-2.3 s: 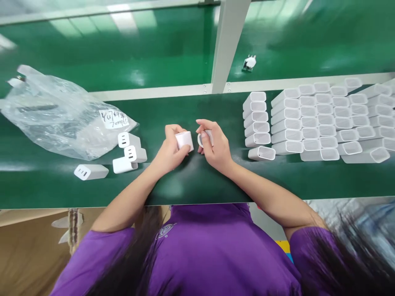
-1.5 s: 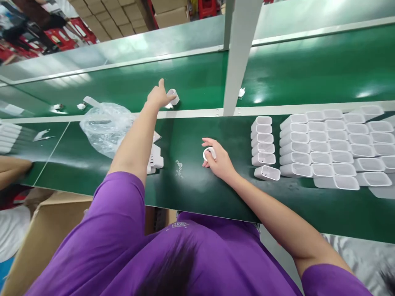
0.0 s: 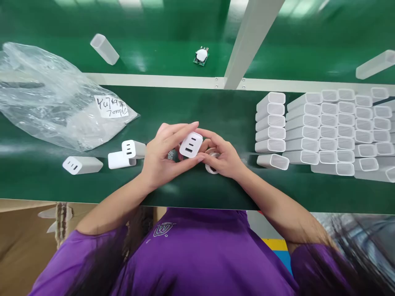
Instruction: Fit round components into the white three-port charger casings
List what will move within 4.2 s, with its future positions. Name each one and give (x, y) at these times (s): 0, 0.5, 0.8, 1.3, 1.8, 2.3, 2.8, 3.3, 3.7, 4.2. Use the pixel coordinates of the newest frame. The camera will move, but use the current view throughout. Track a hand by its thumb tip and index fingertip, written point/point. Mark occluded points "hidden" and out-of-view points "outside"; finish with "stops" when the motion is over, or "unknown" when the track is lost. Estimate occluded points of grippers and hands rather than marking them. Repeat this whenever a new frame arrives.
white three-port charger casing: (191, 145) (191, 144) (159, 114) (158, 108) (162, 107) (200, 140) (202, 147) (199, 149) (196, 140) (191, 145)
small white tape roll: (212, 162) (211, 162) (206, 163) (212, 161) (218, 158) (226, 155) (225, 154) (223, 160) (221, 164) (234, 140)
left hand: (204, 156)/(203, 124) (202, 151)/(200, 123) (158, 109)/(154, 95) (151, 101)/(151, 92) (153, 101)/(155, 91) (200, 148)/(201, 123) (207, 156)/(208, 131) (207, 159)/(206, 133) (202, 148)/(201, 121) (186, 128)/(198, 127)
right hand: (196, 157)/(189, 131) (194, 154)/(187, 130) (192, 155)/(184, 152) (169, 145)/(165, 145) (172, 147)/(173, 149) (212, 138)/(207, 139) (212, 140)/(204, 139) (210, 145)/(200, 143) (205, 150)/(194, 132) (232, 111)/(220, 118)

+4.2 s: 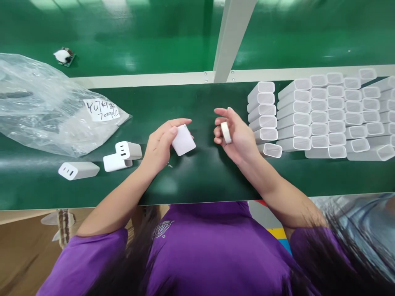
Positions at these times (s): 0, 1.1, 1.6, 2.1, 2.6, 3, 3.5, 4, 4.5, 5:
white three-port charger casing: (183, 141) (187, 151) (188, 154) (189, 159) (184, 150) (186, 151) (160, 110) (162, 43) (146, 46) (146, 46)
small white tape roll: (226, 132) (209, 144) (207, 147) (215, 156) (207, 142) (211, 137) (215, 131) (205, 134) (207, 131) (192, 155)
left hand: (176, 124)/(189, 123) (197, 149)/(195, 139) (196, 152)/(192, 144) (198, 156)/(195, 154) (196, 149)/(191, 140) (194, 150)/(192, 144) (170, 109)/(158, 100) (170, 53)/(158, 34) (165, 28)/(137, 5) (130, 159)/(123, 127)
right hand: (221, 103)/(211, 112) (203, 136)/(196, 136) (202, 140)/(194, 139) (201, 148)/(191, 147) (203, 130)/(192, 128) (197, 144)/(188, 142) (209, 118)/(202, 119) (200, 126)/(193, 130) (196, 129)/(195, 131) (179, 153)/(173, 151)

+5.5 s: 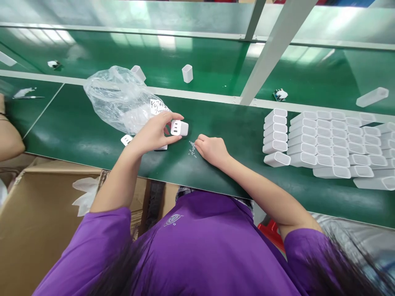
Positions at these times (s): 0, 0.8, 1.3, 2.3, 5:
white three-port charger casing: (180, 128) (223, 133) (218, 140) (219, 141) hidden
small white tape roll: (225, 147) (246, 138) (244, 139) (240, 140) hidden
left hand: (181, 136)/(182, 121) (221, 144)/(222, 128) (223, 149)/(227, 131) (224, 151)/(228, 134) unknown
right hand: (195, 143)/(197, 147) (236, 125)/(233, 128) (233, 128)/(230, 133) (230, 132)/(225, 133) (225, 132)/(213, 137)

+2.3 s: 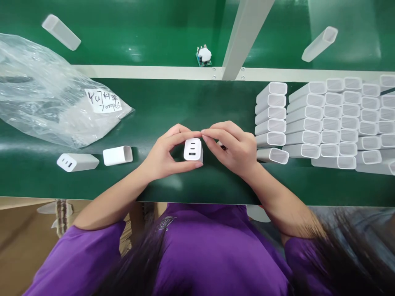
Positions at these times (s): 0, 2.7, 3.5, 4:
right hand: (207, 134)/(201, 135) (202, 130)/(188, 137) unknown

